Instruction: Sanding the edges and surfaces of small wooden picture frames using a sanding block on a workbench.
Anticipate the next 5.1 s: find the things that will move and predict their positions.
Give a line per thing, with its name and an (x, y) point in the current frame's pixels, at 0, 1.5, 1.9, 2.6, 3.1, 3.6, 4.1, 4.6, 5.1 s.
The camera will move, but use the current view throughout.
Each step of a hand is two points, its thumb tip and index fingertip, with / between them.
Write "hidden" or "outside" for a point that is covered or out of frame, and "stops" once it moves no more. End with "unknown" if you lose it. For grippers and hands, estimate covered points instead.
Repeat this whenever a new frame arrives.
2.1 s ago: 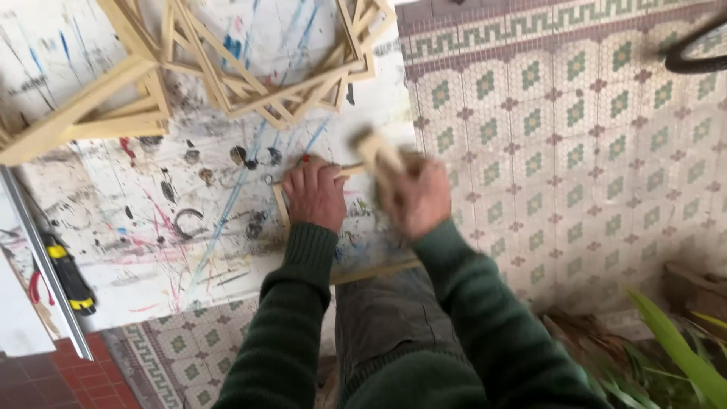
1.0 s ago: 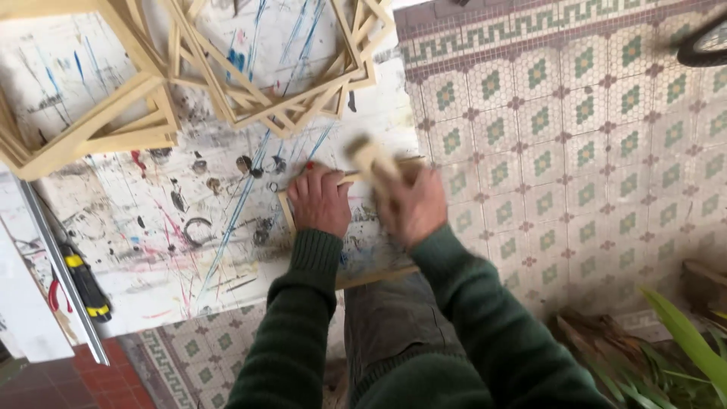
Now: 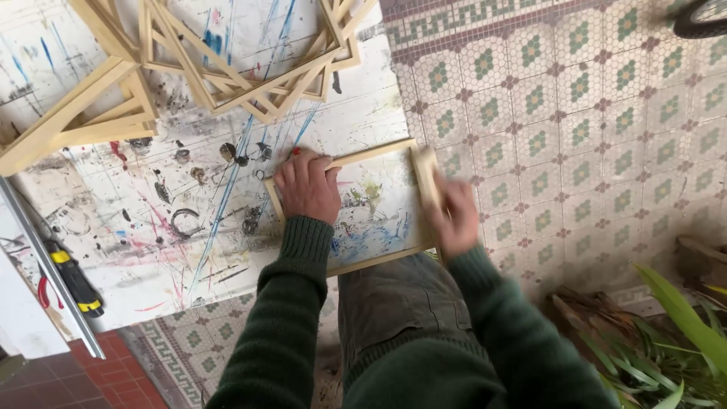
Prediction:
small rectangular wooden picture frame: (353, 208) (370, 190) stops
wooden sanding block: (432, 199) (437, 174) (446, 177) (441, 171) (437, 170) (435, 157) (403, 108) (418, 140) (419, 92)
left hand: (337, 169)/(327, 161) (341, 219)/(323, 222) (351, 208)/(323, 198) (369, 131)/(362, 121) (368, 129)/(362, 121) (372, 133)/(361, 123) stops
right hand: (433, 202)/(437, 174) (438, 168)/(434, 145) (446, 172)/(445, 148) (444, 165)/(442, 140) (442, 174)/(441, 149) (429, 163)/(438, 135) (400, 122)/(407, 90) (407, 156)/(412, 127) (413, 125)/(419, 90)

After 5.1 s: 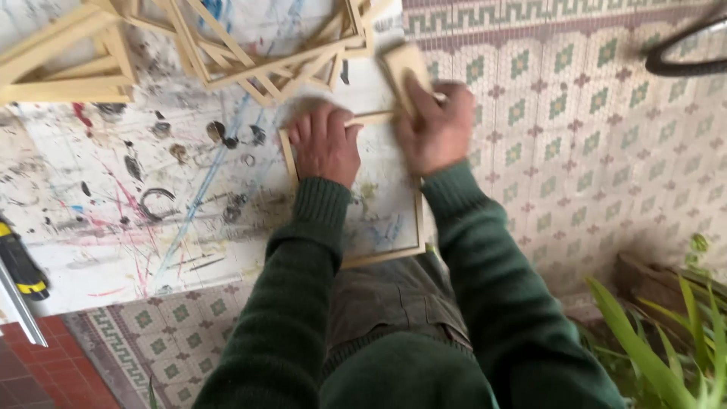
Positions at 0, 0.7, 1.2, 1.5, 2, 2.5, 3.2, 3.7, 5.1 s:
wooden sanding block: (416, 93) (419, 99) (398, 130) (397, 110) (415, 135) (406, 94) (406, 98) (392, 132) (433, 214)
right hand: (405, 127)/(416, 91) (404, 127)/(417, 93) (393, 142)/(403, 112) (392, 119)/(407, 86) (400, 146)/(413, 118) (394, 118)/(407, 83) (395, 119)/(409, 87) (382, 152)/(385, 119) (438, 204)/(433, 178)

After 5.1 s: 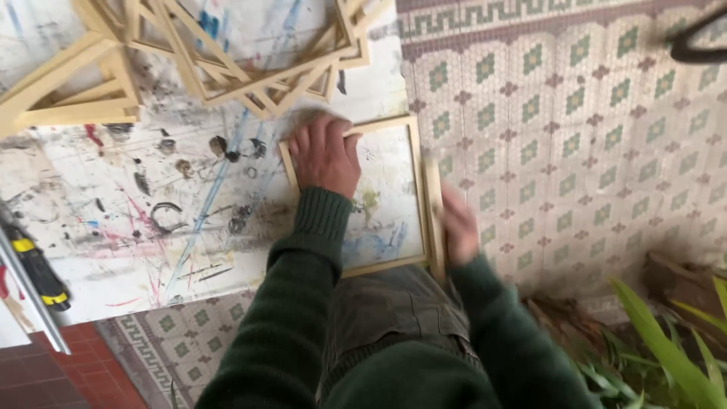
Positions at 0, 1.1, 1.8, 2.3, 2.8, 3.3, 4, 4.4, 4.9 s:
small rectangular wooden picture frame: (357, 198) (353, 197) (352, 205) (348, 207) (344, 208) (344, 210) (345, 209) (349, 215) (346, 208)
wooden sanding block: (436, 219) (485, 318) (448, 267) (439, 258) (438, 257) (433, 239) (437, 258) (431, 210) (424, 176)
left hand: (356, 134)/(344, 127) (374, 149)/(373, 124) (376, 154)/(373, 151) (372, 158)/(370, 146) (363, 161)/(356, 153) (364, 163)/(360, 152) (362, 160)/(357, 152) (360, 160)/(350, 159) (359, 161)/(346, 158)
right hand: (440, 210)/(436, 183) (478, 324)/(486, 306) (453, 254)/(456, 229) (430, 253)/(443, 223) (432, 257)/(442, 227) (422, 237)/(431, 205) (428, 252)/(433, 228) (436, 208)/(432, 184) (426, 174)/(432, 152)

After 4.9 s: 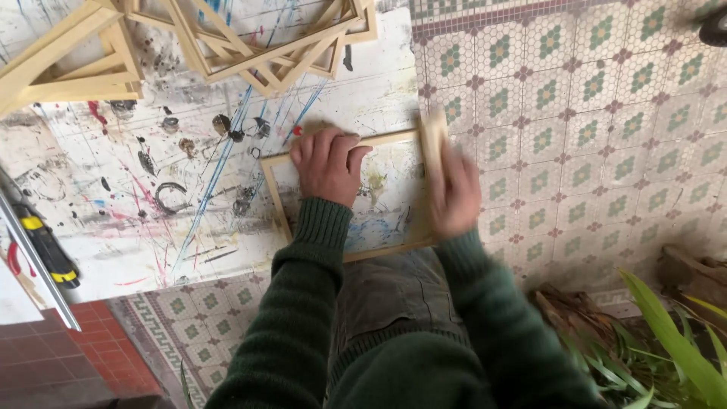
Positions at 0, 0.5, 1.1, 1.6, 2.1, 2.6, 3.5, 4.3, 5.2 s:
small rectangular wooden picture frame: (353, 198) (355, 200) (347, 191) (353, 200) (351, 198) (355, 200) (347, 196) (353, 199) (339, 209)
wooden sanding block: (436, 168) (397, 128) (411, 87) (396, 146) (428, 107) (402, 145) (419, 116) (443, 219) (478, 311)
left hand: (369, 149)/(355, 145) (370, 146)/(352, 143) (370, 143)/(353, 141) (368, 143)/(352, 142) (369, 144)/(350, 141) (370, 144)/(353, 142) (370, 149)/(352, 146) (367, 148)/(352, 146) (348, 171)/(328, 151)
right hand: (439, 166)/(446, 143) (400, 137)/(408, 107) (406, 122)/(417, 91) (391, 155)/(400, 135) (418, 134)/(429, 105) (400, 155)/(410, 130) (413, 146)/(426, 117) (444, 214)/(451, 186) (493, 298)/(491, 279)

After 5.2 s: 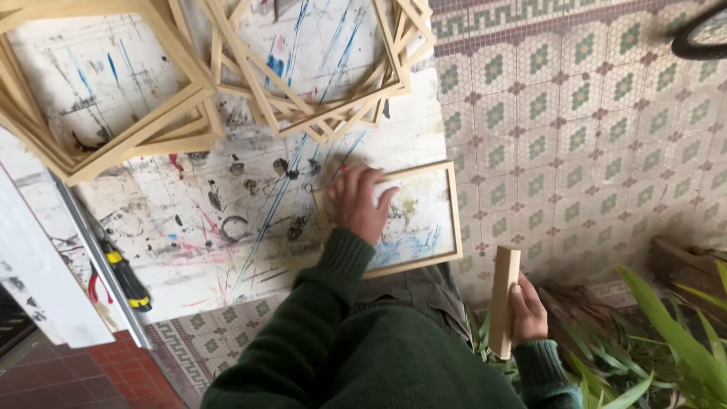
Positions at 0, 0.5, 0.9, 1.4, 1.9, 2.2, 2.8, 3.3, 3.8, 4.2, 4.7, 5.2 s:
small rectangular wooden picture frame: (390, 222) (367, 206) (309, 246) (269, 274) (298, 320) (279, 351) (274, 369) (267, 359) (258, 316) (258, 251) stops
wooden sanding block: (503, 302) (459, 312) (440, 333) (393, 324) (337, 291) (337, 283) (305, 287) (243, 300) (306, 292) (261, 308) (297, 296) (293, 277)
left hand: (395, 190)/(378, 174) (306, 192)/(291, 178) (240, 254)/(229, 236) (201, 313)/(195, 303) (230, 340)/(224, 332) (223, 362)/(232, 361) (227, 374)/(259, 381) (212, 373)/(242, 368) (182, 341)/(157, 322) (193, 287)/(162, 259) (204, 282)/(170, 249) (201, 281)/(170, 242)
right hand: (516, 289)/(512, 273) (477, 302)/(461, 292) (455, 326)/(436, 315) (385, 342)/(389, 308) (333, 318)/(345, 290) (331, 307)/(341, 286) (307, 316)/(309, 296) (266, 325)/(264, 312) (304, 320)/(314, 299) (277, 340)/(273, 318) (298, 323)/(306, 302) (286, 305)/(298, 284)

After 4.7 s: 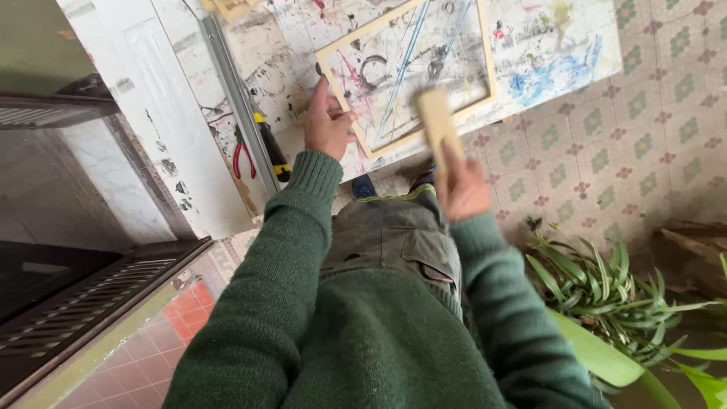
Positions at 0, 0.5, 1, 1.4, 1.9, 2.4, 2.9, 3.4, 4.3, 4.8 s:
small rectangular wooden picture frame: (411, 70) (406, 72) (403, 67) (405, 67) (407, 67) (411, 65) (409, 63) (408, 62) (422, 78) (454, 107)
wooden sanding block: (441, 134) (436, 110) (437, 101) (387, 142) (427, 129) (384, 178) (387, 135) (409, 148) (442, 130) (459, 105)
left hand: (351, 116)/(323, 75) (348, 114)/(323, 71) (350, 112)/(320, 65) (349, 112)/(321, 68) (351, 112)/(322, 65) (351, 110)/(323, 61) (351, 108)/(322, 60) (351, 106)/(319, 60) (357, 129)/(337, 86) (366, 153)/(359, 136)
right hand: (442, 168)/(450, 141) (427, 150)/(442, 119) (428, 145)/(444, 108) (391, 183)/(395, 150) (426, 168)/(437, 140) (376, 215)/(387, 183) (393, 175)/(404, 143) (417, 185)/(421, 152) (444, 170)/(451, 137) (443, 156)/(450, 123)

